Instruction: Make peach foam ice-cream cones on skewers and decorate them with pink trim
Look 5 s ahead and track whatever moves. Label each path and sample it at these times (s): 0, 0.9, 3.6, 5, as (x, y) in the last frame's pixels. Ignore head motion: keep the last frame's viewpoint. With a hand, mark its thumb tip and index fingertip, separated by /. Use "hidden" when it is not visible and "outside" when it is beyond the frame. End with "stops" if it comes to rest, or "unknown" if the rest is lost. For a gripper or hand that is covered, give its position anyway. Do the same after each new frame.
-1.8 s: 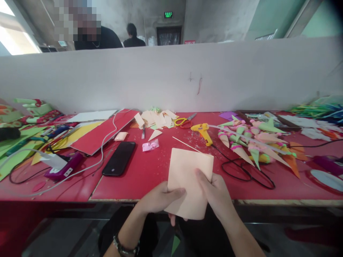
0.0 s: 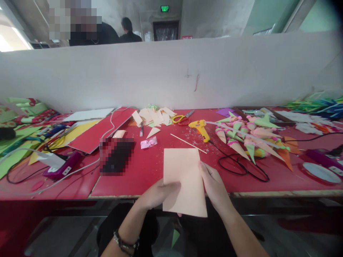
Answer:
peach sheet with fold creases: (184, 182) (185, 201) (178, 170) (192, 177)
left hand: (181, 183)/(185, 190) (182, 176)/(175, 185) unknown
right hand: (196, 163)/(195, 174) (185, 175)/(189, 182) (178, 182)/(177, 174) (201, 145)/(210, 157)

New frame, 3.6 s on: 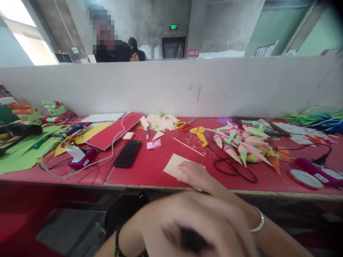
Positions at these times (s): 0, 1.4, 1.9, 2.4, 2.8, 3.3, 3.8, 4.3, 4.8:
peach sheet with fold creases: (178, 168) (189, 170) (189, 171) (192, 163) (192, 159) (198, 148) (192, 167) (188, 168) (185, 169)
flat peach rectangular sheet: hidden hidden hidden (166, 170) (165, 160) (157, 152) (151, 157) (148, 157) (148, 157)
left hand: outside (175, 144)/(166, 153) (174, 143)/(165, 152) (165, 143)/(164, 145) (158, 153)/(157, 163) (145, 144)/(145, 156) (158, 151)/(155, 137) (183, 178)/(184, 158) (184, 177)/(182, 156)
right hand: (178, 177)/(177, 171) (197, 146)/(204, 156) (198, 147)/(201, 158) (201, 146)/(205, 157) (195, 151)/(193, 153) (210, 148)/(210, 157) (198, 161)/(200, 151) (202, 170)/(197, 172) (182, 163)/(184, 167)

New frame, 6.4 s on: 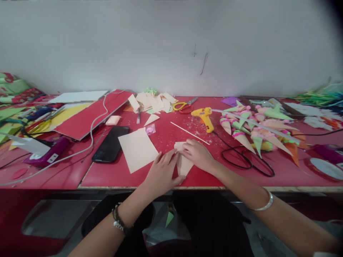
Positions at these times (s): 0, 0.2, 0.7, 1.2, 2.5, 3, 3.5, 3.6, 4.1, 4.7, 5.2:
peach sheet with fold creases: (184, 163) (184, 161) (187, 157) (186, 154) (189, 154) (189, 155) (194, 163) (194, 162) (192, 164) (188, 166) (189, 165)
left hand: (186, 177)/(181, 154) (184, 178)/(183, 159) (184, 188)/(183, 159) (183, 188)/(183, 159) (176, 206)/(189, 181) (196, 194)/(197, 164) (195, 188)/(195, 172) (191, 184)/(192, 175) (188, 181)/(191, 178) (182, 172)/(171, 176) (177, 171)/(170, 170)
right hand: (180, 151)/(185, 154) (181, 150)/(185, 153) (191, 170)/(183, 172) (200, 174)/(187, 176) (214, 152)/(202, 145) (197, 182)/(190, 171) (202, 188)/(194, 170) (202, 189)/(194, 172) (197, 179)/(190, 177) (194, 170)/(194, 168) (194, 169)/(198, 172)

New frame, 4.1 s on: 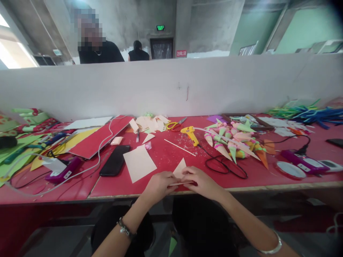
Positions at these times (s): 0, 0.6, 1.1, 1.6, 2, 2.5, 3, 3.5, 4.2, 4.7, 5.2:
left hand: (178, 186)/(181, 184) (173, 179)/(165, 184) (169, 179)/(164, 179) (168, 188)/(178, 184) (158, 191)/(169, 184) (153, 190)/(167, 186) (153, 191)/(167, 186) (173, 176)/(176, 174) (174, 167)/(174, 162) stops
right hand: (185, 184)/(179, 183) (182, 177)/(184, 176) (183, 176)/(187, 179) (182, 176)/(187, 178) (185, 182)/(172, 183) (211, 185)/(190, 183) (184, 180)/(174, 161) (185, 167)/(180, 173) (180, 154)/(180, 154) (182, 157)/(179, 155) (183, 159)/(179, 159)

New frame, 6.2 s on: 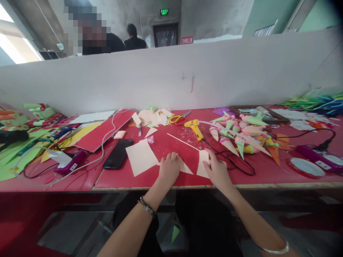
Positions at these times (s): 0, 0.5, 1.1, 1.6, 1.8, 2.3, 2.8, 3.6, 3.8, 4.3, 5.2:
peach sheet with fold creases: (184, 168) (170, 161) (175, 162) (176, 162) (180, 161) (178, 174) (178, 175) (178, 167) (178, 167) (180, 169) (177, 167)
small peach offcut strip: (203, 163) (195, 155) (156, 132) hidden hidden hidden hidden hidden hidden hidden hidden
left hand: (176, 163)/(178, 155) (193, 164)/(191, 169) (154, 134)/(151, 138) (159, 125)/(159, 120) (177, 158)/(181, 145) (166, 175)/(174, 178) (168, 180)/(173, 178) (170, 170)/(165, 177) (170, 170)/(165, 176) (168, 176)/(172, 176) (166, 169)/(161, 177)
right hand: (205, 161)/(205, 149) (197, 154)/(202, 138) (186, 170)/(184, 153) (186, 168)/(182, 158) (187, 169)/(184, 170) (190, 189)/(180, 177) (190, 182)/(182, 181) (190, 168)/(195, 176) (190, 167)/(195, 175) (193, 171)/(191, 175) (190, 165)/(197, 171)

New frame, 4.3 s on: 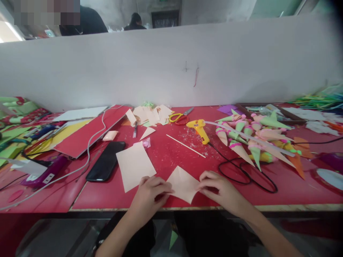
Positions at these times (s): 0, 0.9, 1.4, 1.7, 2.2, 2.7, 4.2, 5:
peach sheet with fold creases: (183, 184) (179, 180) (180, 180) (178, 183) (181, 183) (181, 184) (173, 148) (169, 139)
left hand: (167, 192)/(172, 193) (165, 183)/(158, 193) (164, 186)/(165, 184) (164, 190)/(169, 186) (161, 189)/(175, 184) (143, 200)/(163, 193) (166, 147)/(162, 148) (167, 144)/(168, 149)
right hand: (199, 188)/(196, 192) (195, 178)/(204, 186) (195, 178)/(201, 185) (186, 193)/(171, 191) (221, 198)/(195, 192) (225, 202)/(206, 191) (187, 153)/(187, 157) (177, 144)/(179, 143)

